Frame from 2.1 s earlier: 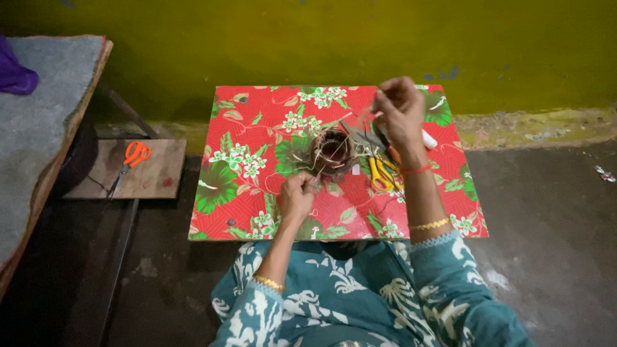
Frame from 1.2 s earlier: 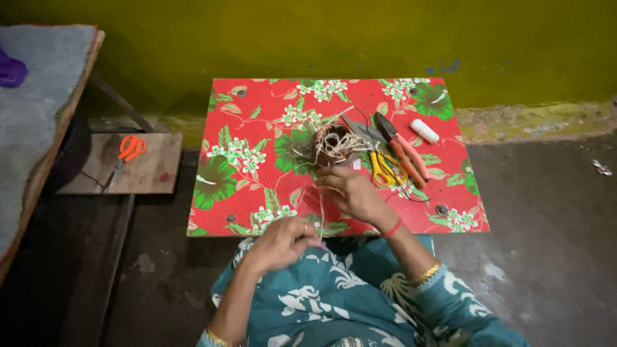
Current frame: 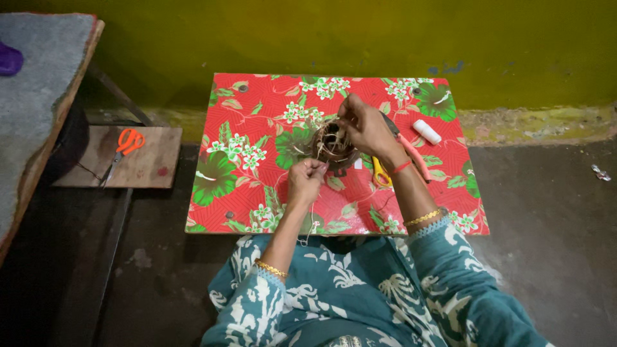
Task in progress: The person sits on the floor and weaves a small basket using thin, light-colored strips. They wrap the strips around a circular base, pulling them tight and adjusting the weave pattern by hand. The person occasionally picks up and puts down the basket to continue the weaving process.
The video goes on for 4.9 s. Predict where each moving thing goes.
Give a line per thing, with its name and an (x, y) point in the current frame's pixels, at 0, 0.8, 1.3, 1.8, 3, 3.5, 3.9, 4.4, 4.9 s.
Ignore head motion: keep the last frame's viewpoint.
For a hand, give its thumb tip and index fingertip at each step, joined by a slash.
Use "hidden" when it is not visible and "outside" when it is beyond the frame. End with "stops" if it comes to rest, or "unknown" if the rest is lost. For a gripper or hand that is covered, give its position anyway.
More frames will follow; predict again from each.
thin cream-colored string: (320, 157) (322, 158) (322, 155) (323, 161) (323, 183) (327, 174) (331, 200) (318, 196) (327, 201)
left hand: (325, 166)/(326, 167) (326, 167)/(328, 168) (322, 167)/(324, 168) (322, 170)/(324, 172) (323, 193)/(320, 192) (331, 171)/(330, 170) (330, 221)/(330, 216) (312, 182)/(317, 171) (338, 222)/(337, 228)
right hand: (346, 124)/(346, 115) (348, 148)/(348, 143) (339, 145)/(339, 139) (426, 81)/(423, 79) (329, 188)/(326, 178) (324, 205)/(319, 196) (329, 189)/(328, 171) (309, 228)/(314, 231) (328, 196)/(328, 167)

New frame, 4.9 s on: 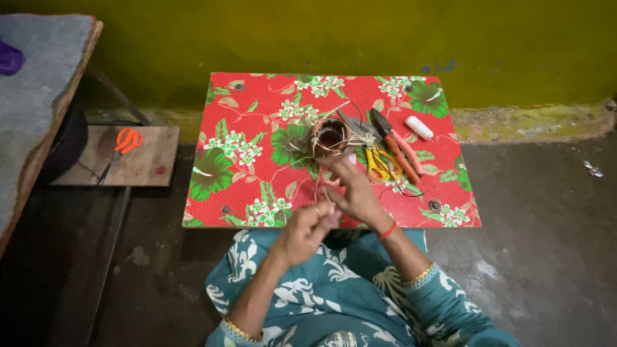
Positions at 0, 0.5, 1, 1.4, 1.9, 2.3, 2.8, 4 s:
thin cream-colored string: (321, 195) (307, 201) (326, 192) (310, 199) (313, 181) (302, 211) (326, 187) (295, 223)
left hand: (332, 215)/(332, 221) (303, 179)/(312, 170) (341, 211)/(326, 229) (314, 207)/(311, 194) (315, 185)/(321, 181) (295, 190)/(308, 159) (339, 228)/(331, 230) (301, 182)/(293, 171)
right hand: (322, 190)/(322, 162) (301, 233)/(314, 236) (324, 186)/(317, 166) (323, 205)/(327, 205) (339, 167)/(333, 150) (303, 226)/(310, 228) (330, 181)/(322, 158) (337, 176)/(340, 174)

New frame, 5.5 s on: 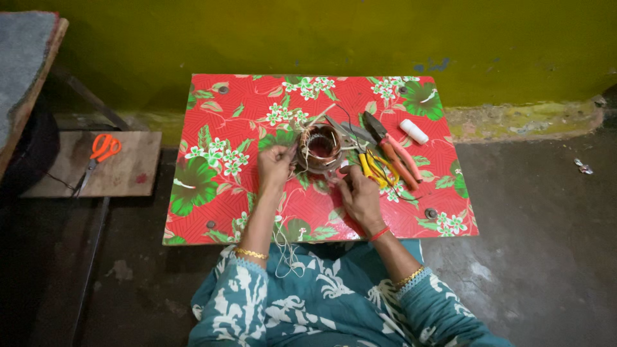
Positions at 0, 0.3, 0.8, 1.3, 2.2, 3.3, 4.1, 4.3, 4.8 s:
left hand: (293, 150)/(294, 153) (298, 161)/(300, 168) (324, 169)/(299, 168) (308, 143)/(302, 154) (294, 147)/(295, 160) (296, 147)/(291, 152) (297, 146)/(292, 153) (297, 146)/(292, 152) (294, 142)/(296, 150)
right hand: (339, 179)/(344, 173) (350, 171)/(354, 165) (343, 174)/(346, 169) (343, 173)/(347, 173) (321, 156)/(321, 151) (321, 144)/(322, 132) (320, 139)/(318, 128) (320, 152)/(317, 135) (318, 148)/(312, 134)

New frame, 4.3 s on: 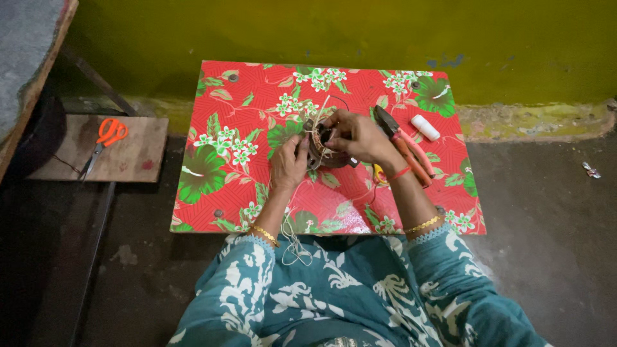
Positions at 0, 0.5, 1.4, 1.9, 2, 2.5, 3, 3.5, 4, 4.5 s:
thin cream-colored string: (292, 229) (289, 224) (286, 212) (293, 207) (294, 206) (313, 191) (315, 182) (330, 146) (366, 135) (345, 136)
left hand: (307, 138)/(301, 144) (303, 134)/(305, 142) (297, 137)/(298, 139) (302, 140)/(299, 137) (308, 143)/(304, 134) (324, 134)/(324, 134) (323, 119)/(322, 123) (330, 114)/(329, 95) (324, 131)/(328, 128) (341, 121)/(328, 84)
right hand: (330, 145)/(328, 127) (328, 141)/(323, 127) (331, 132)/(330, 122) (327, 116)/(322, 106) (319, 122)/(313, 112) (357, 91)/(351, 84) (367, 99)/(367, 76) (359, 94)/(350, 116) (423, 75)/(405, 80) (366, 93)/(354, 111)

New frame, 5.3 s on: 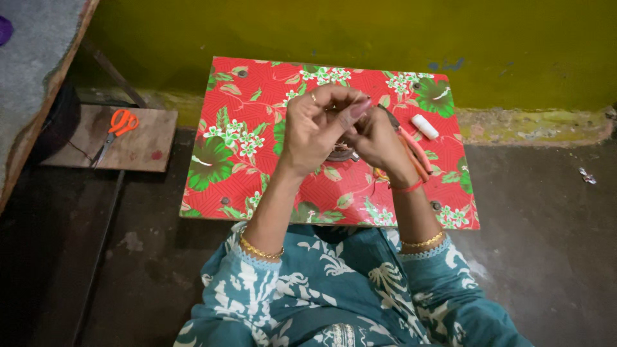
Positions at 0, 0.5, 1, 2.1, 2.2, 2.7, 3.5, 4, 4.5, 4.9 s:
thin cream-colored string: (355, 120) (407, 83) (356, 112) (335, 131) (343, 126) (360, 123) (344, 126) (440, 82) (447, 96) (458, 98)
left hand: (352, 111)/(355, 98) (341, 130)/(342, 127) (357, 121)/(362, 108) (334, 120)/(337, 119) (340, 120)/(341, 117) (331, 155)/(317, 144) (279, 155)/(278, 157) (261, 156)/(254, 159) (347, 150)/(346, 148) (316, 154)/(314, 156)
right hand: (335, 126)/(332, 120) (422, 71)/(409, 70) (347, 122)/(347, 124) (340, 136)/(341, 126) (335, 132)/(334, 132) (370, 101)/(365, 104) (352, 116)/(349, 121) (479, 65)/(465, 79) (475, 82)/(460, 90) (488, 82)/(474, 93)

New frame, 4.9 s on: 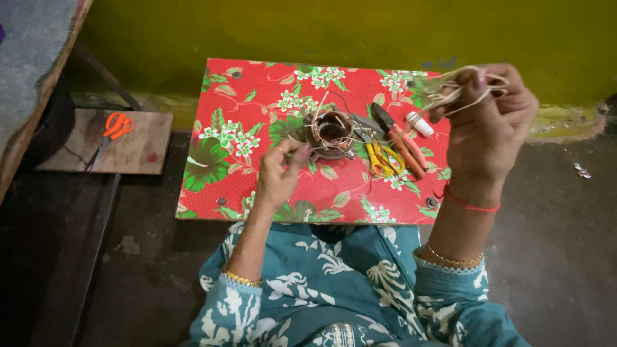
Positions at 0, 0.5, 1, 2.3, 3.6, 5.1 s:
thin cream-colored string: (453, 93) (441, 79) (336, 141) (355, 170) (348, 167) (354, 157)
left hand: (314, 151)/(312, 153) (338, 153)/(338, 153) (331, 128)/(334, 115) (327, 150)/(320, 151) (327, 149)/(321, 151) (320, 149)/(318, 150)
right hand: (482, 75)/(469, 86) (471, 65)/(462, 71) (347, 147)/(345, 132) (379, 164)/(377, 142) (352, 113)/(356, 105) (331, 173)/(336, 168)

